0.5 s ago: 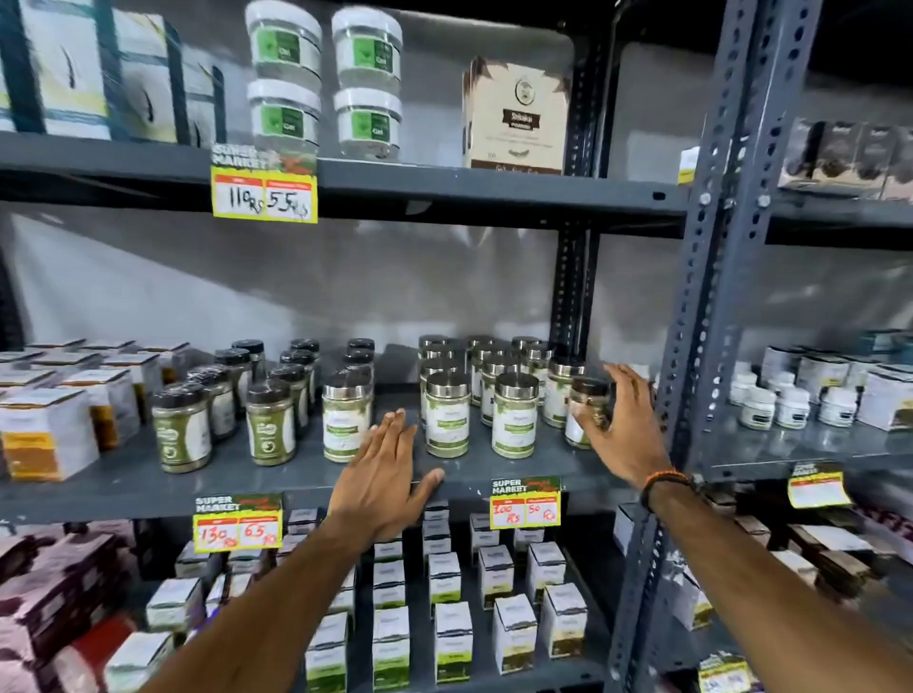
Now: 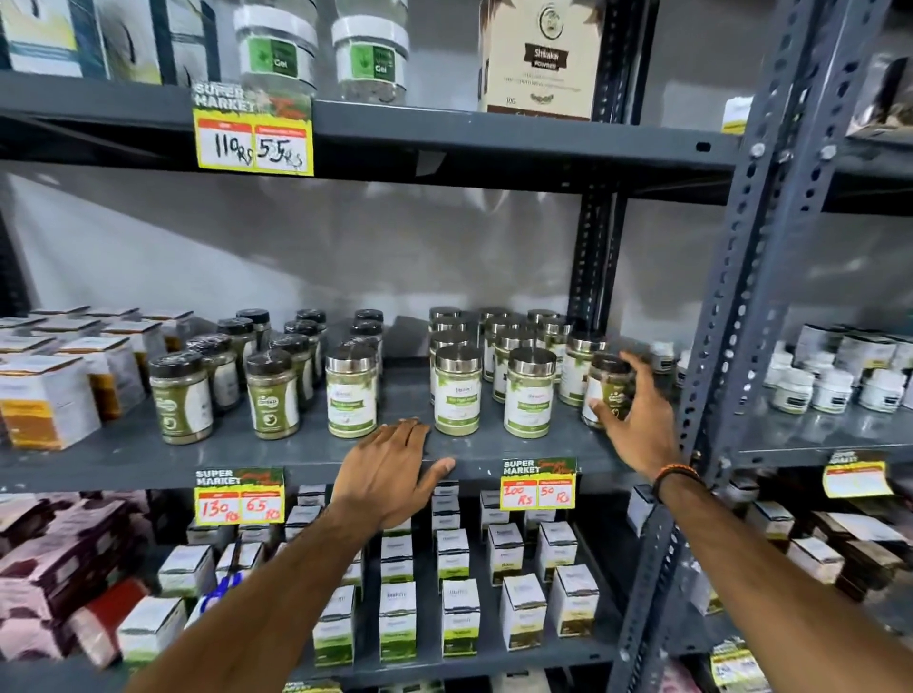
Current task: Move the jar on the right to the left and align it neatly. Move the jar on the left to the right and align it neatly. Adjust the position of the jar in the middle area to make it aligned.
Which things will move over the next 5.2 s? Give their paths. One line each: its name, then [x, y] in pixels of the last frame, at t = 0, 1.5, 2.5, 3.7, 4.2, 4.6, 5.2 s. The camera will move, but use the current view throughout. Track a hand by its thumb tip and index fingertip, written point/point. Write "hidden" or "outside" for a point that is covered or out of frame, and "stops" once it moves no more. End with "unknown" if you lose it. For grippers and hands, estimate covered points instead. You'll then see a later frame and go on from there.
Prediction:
small green jar with dark lid: [608, 390] [290, 400] [300, 411] stops
silver-lidded jar with white and green label: [351, 391] [351, 391] [351, 391] [399, 353] [593, 363] [609, 403] [599, 394]
left hand: [449, 456]/[420, 426] [137, 449]/[123, 415] [154, 460]/[145, 432] [185, 401]/[170, 366] [436, 411]/[406, 370] [439, 451]/[415, 417] [438, 450]/[415, 417]
right hand: [594, 408]/[621, 357] [273, 421]/[297, 350] [307, 417]/[345, 363] [386, 377]/[422, 303] [577, 383]/[619, 312] [595, 420]/[627, 365] [571, 431]/[614, 412]

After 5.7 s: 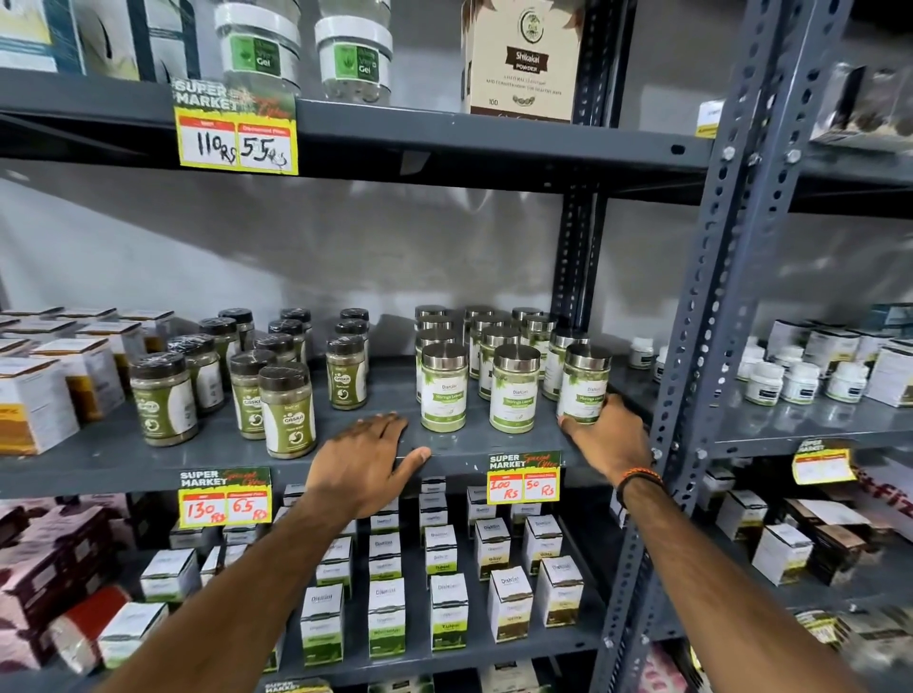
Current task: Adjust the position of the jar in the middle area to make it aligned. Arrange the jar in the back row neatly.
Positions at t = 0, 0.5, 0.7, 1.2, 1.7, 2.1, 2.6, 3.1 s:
small green jar with dark lid: [288, 410] [288, 410] [288, 410] [288, 410] [288, 410] [293, 408] [330, 399] [344, 389]
left hand: [425, 446]/[400, 417] [427, 446]/[399, 417] [427, 445]/[399, 417] [424, 420]/[398, 367] [151, 349]/[117, 301] [141, 444]/[112, 414] [139, 454]/[131, 433] [140, 452]/[130, 433]
right hand: [562, 418]/[593, 403] [562, 417]/[590, 407] [564, 420]/[593, 408] [497, 385]/[534, 349] [273, 426]/[331, 367] [266, 449]/[300, 411] [303, 445]/[336, 414] [316, 428]/[349, 415]

